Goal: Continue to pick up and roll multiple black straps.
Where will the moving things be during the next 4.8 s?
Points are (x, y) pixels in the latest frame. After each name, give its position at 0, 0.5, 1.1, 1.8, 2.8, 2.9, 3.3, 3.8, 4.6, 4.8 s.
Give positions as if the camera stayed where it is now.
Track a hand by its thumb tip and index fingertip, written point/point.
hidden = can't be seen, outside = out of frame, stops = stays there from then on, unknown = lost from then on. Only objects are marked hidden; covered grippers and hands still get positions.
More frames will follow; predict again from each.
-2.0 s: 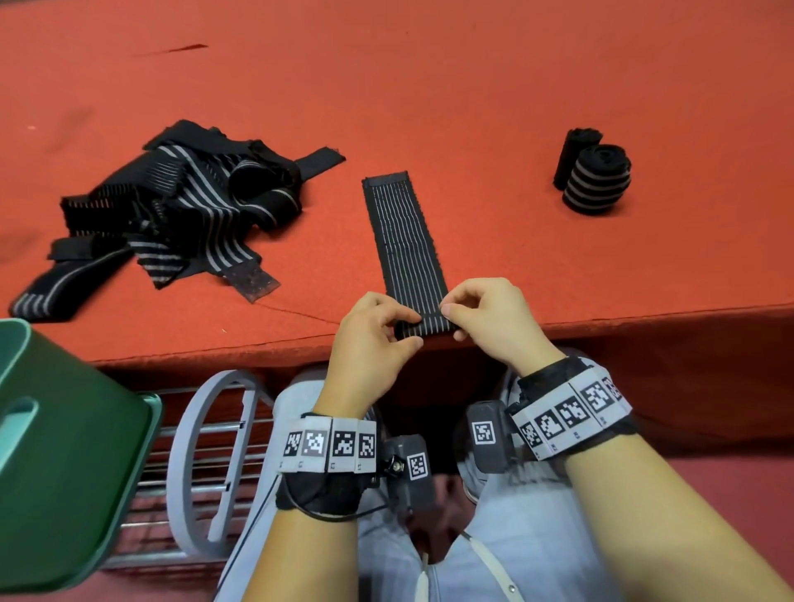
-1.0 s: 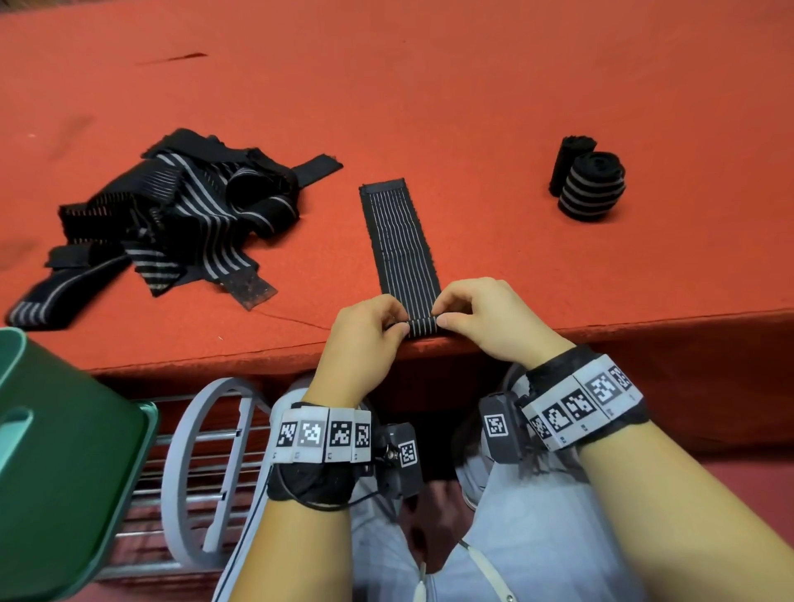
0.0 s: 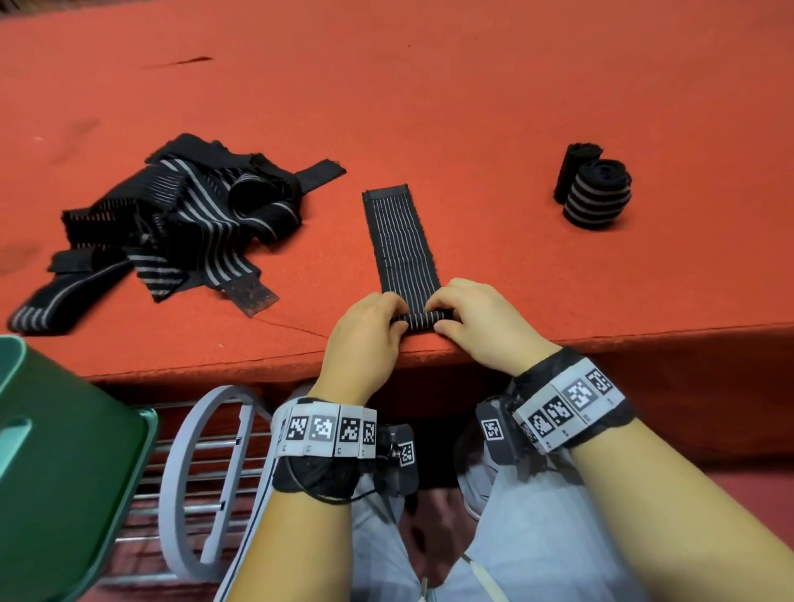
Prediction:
black pinstriped strap: (402, 261) (403, 272) (403, 268) (408, 281) (407, 276) (407, 275) (408, 292) (406, 290) (410, 296) (409, 296)
left hand: (404, 320)/(407, 311) (400, 329)/(406, 323) (405, 326)/(408, 305) (407, 335)/(408, 331) (408, 327)/(409, 307) (407, 323)/(408, 302) (405, 332)/(407, 330) (410, 346)/(412, 319) (410, 347)/(410, 323) (410, 346)/(408, 325)
right hand: (433, 324)/(426, 311) (433, 327)/(432, 326) (426, 332)/(419, 312) (433, 335)/(430, 328) (428, 331)/(423, 314) (432, 332)/(424, 310) (434, 338)/(432, 329) (431, 324)/(428, 317) (435, 343)/(432, 323) (433, 338)/(432, 325)

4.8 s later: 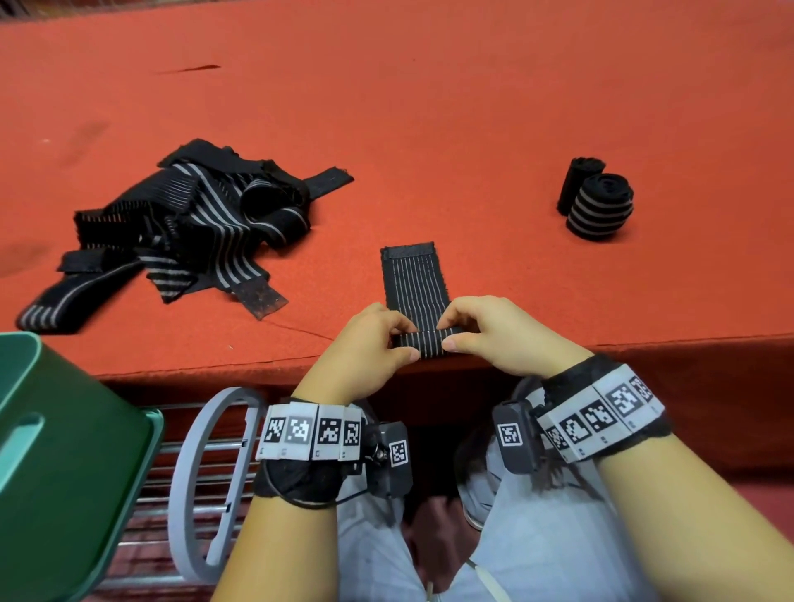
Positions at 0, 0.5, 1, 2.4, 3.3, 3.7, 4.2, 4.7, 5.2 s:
black pinstriped strap: (418, 302) (417, 297) (417, 292) (421, 310) (427, 324) (429, 330) (428, 325) (429, 319) (421, 296)
left hand: (418, 351)/(416, 330) (418, 343)/(420, 317) (408, 316)/(414, 303) (409, 320)/(410, 312) (418, 345)/(414, 324) (416, 334)/(414, 325) (414, 317)/(416, 310) (422, 339)/(418, 305) (410, 295)/(414, 283)
right hand: (441, 343)/(440, 330) (441, 318)/(443, 312) (438, 327)/(433, 304) (440, 341)/(439, 317) (446, 334)/(441, 322) (446, 348)/(441, 318) (440, 331)/(434, 306) (437, 323)/(434, 307) (431, 314)/(430, 291)

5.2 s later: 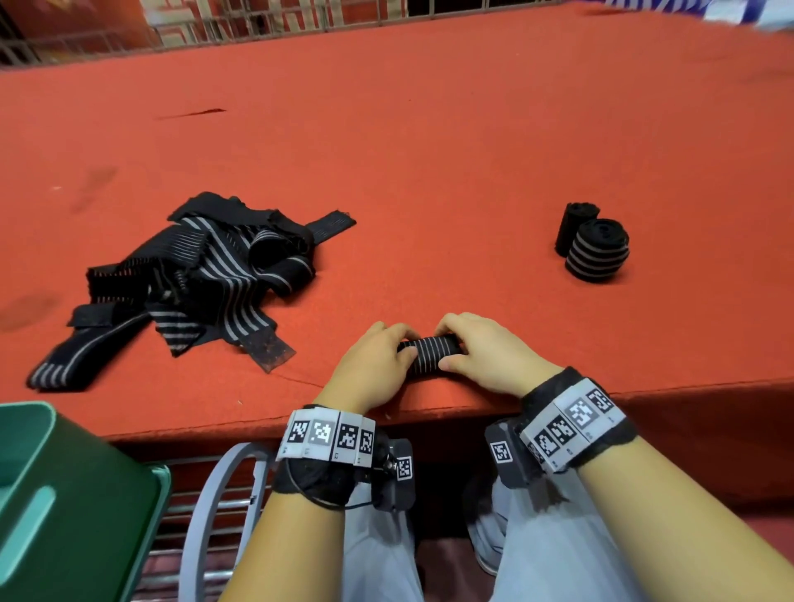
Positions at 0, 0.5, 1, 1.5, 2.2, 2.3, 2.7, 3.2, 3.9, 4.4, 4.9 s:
black pinstriped strap: (429, 354) (427, 344) (434, 321) (506, 220) (546, 223) (547, 225) (535, 219) stops
black pinstriped strap: hidden hidden hidden hidden hidden hidden hidden (158, 240) (166, 243) (157, 235) (171, 186)
left hand: (417, 346)/(420, 333) (415, 342)/(414, 337) (430, 352)/(414, 326) (505, 266)/(487, 235) (531, 255)/(530, 233) (531, 257)/(531, 235) (481, 247)/(481, 227) (308, 238)/(314, 224) (150, 264)/(166, 245) (168, 260)/(166, 237) (159, 230)/(165, 221)
right hand: (438, 364)/(436, 341) (433, 345)/(429, 334) (441, 331)/(428, 309) (498, 239)/(485, 220) (552, 222)/(527, 224) (554, 226)/(529, 227) (503, 210)/(486, 200) (339, 224)/(329, 208) (192, 256)/(193, 244) (190, 235)/(172, 227) (204, 167)/(180, 154)

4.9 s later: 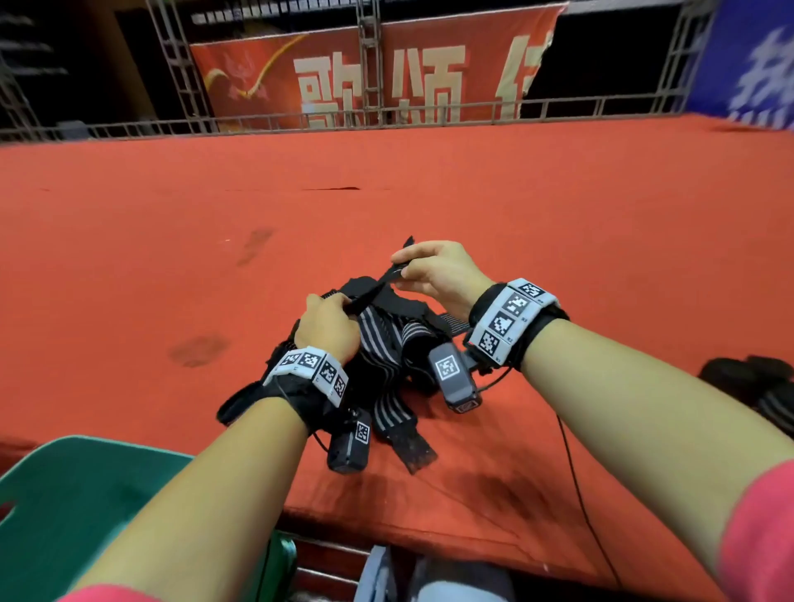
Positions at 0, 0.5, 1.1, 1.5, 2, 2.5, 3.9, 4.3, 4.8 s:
black pinstriped strap: (376, 288) (464, 288) (457, 378) (453, 357) (460, 348) (483, 310) (526, 362) (557, 390) (586, 433)
tangled pile of black and grey striped straps: (378, 348) (397, 352) (359, 330) (349, 327) (351, 326) (376, 350) stops
left hand: (344, 316)/(348, 307) (401, 318)/(406, 321) (447, 338)/(455, 330) (418, 354)/(414, 332) (406, 360)/(395, 334) (359, 337)/(332, 316) (395, 333)/(412, 333) (421, 345)/(428, 356) (425, 401)/(436, 393)
right hand: (408, 278)/(396, 267) (522, 285)/(516, 284) (455, 357)/(451, 339) (468, 328)/(461, 333) (480, 314)/(473, 321) (513, 295)/(507, 295) (576, 361)/(571, 347) (659, 414)/(632, 380) (760, 474)/(734, 439)

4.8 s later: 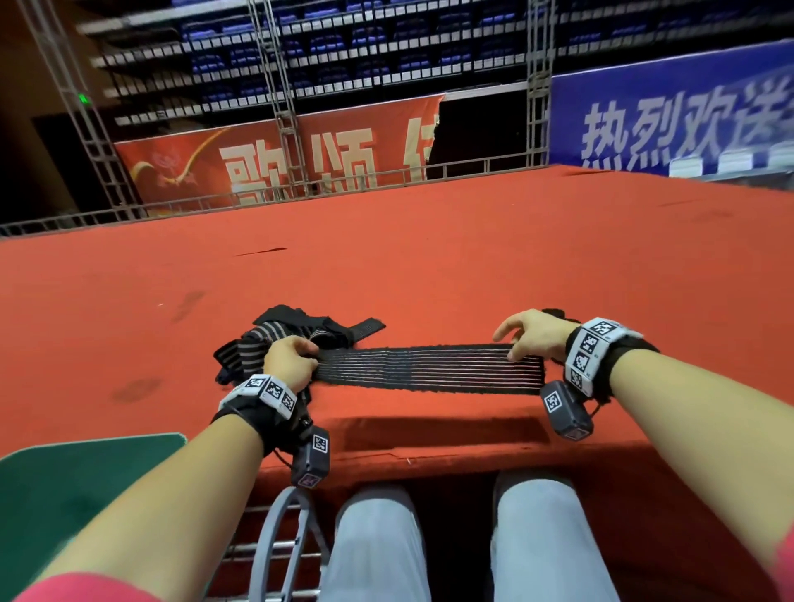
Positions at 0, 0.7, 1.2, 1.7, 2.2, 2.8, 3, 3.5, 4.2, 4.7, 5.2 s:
black pinstriped strap: (428, 369) (434, 409) (435, 411) (431, 423) stops
black pinstriped strap with velcro patch: hidden hidden hidden hidden (317, 310) (317, 310) (275, 299) (282, 305) (330, 275) (352, 286) (384, 286)
tangled pile of black and grey striped straps: (273, 341) (273, 341) (273, 341) (273, 341) (273, 341) (273, 341) (273, 341) (273, 341) (309, 334) (289, 327) (288, 333)
left hand: (313, 364)/(318, 355) (340, 411)/(344, 404) (342, 415)/(347, 408) (338, 378)/(347, 371) (299, 321)/(305, 317) (281, 333)/(282, 328) (279, 332)/(282, 330) (285, 334)/(288, 333) (313, 311)/(313, 302) (352, 335)/(348, 326) (325, 342)/(321, 341)
right hand: (510, 360)/(497, 344) (532, 384)/(516, 379) (530, 398)/(517, 386) (470, 361)/(462, 350) (375, 315)/(367, 306) (299, 318)/(291, 306) (287, 321)/(282, 307) (300, 324)/(297, 322) (334, 279)/(332, 285) (366, 282)/(362, 284) (411, 266)/(408, 271)

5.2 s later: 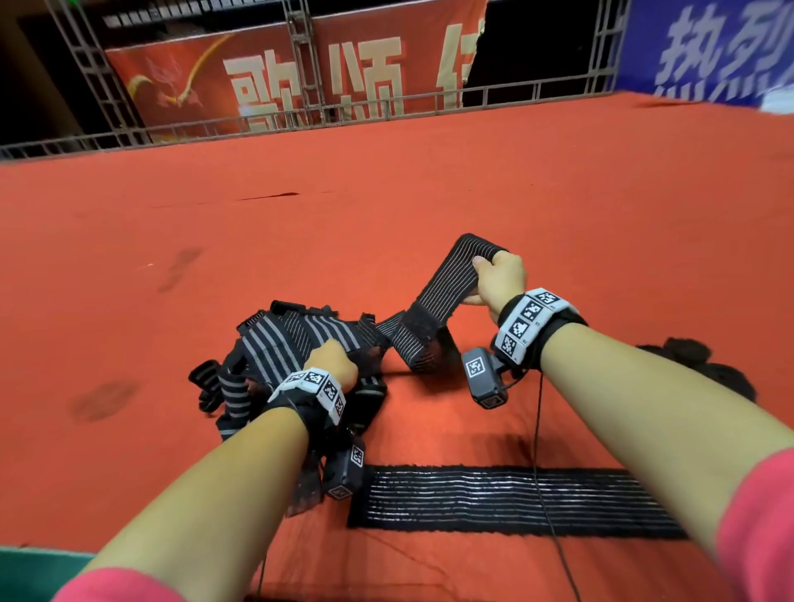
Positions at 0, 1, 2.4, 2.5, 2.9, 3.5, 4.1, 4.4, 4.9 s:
black pinstriped strap with velcro patch: (437, 302) (436, 278) (484, 325) (483, 330) (499, 340) (514, 424) (525, 515) (533, 527) (530, 523)
left hand: (344, 365)/(339, 361) (462, 354)/(434, 318) (433, 408)/(430, 407) (421, 405)/(415, 405) (389, 412)/(377, 410) (341, 414)/(338, 430) (344, 474)/(355, 459) (360, 481)/(366, 477) (363, 492)/(367, 487)
right hand: (474, 262)/(468, 269) (470, 223)/(463, 224) (533, 249)/(529, 245) (538, 250)/(541, 251) (561, 269)/(578, 257) (617, 337)/(628, 323) (662, 421)/(648, 416) (650, 464)/(652, 459) (651, 499)/(641, 473)

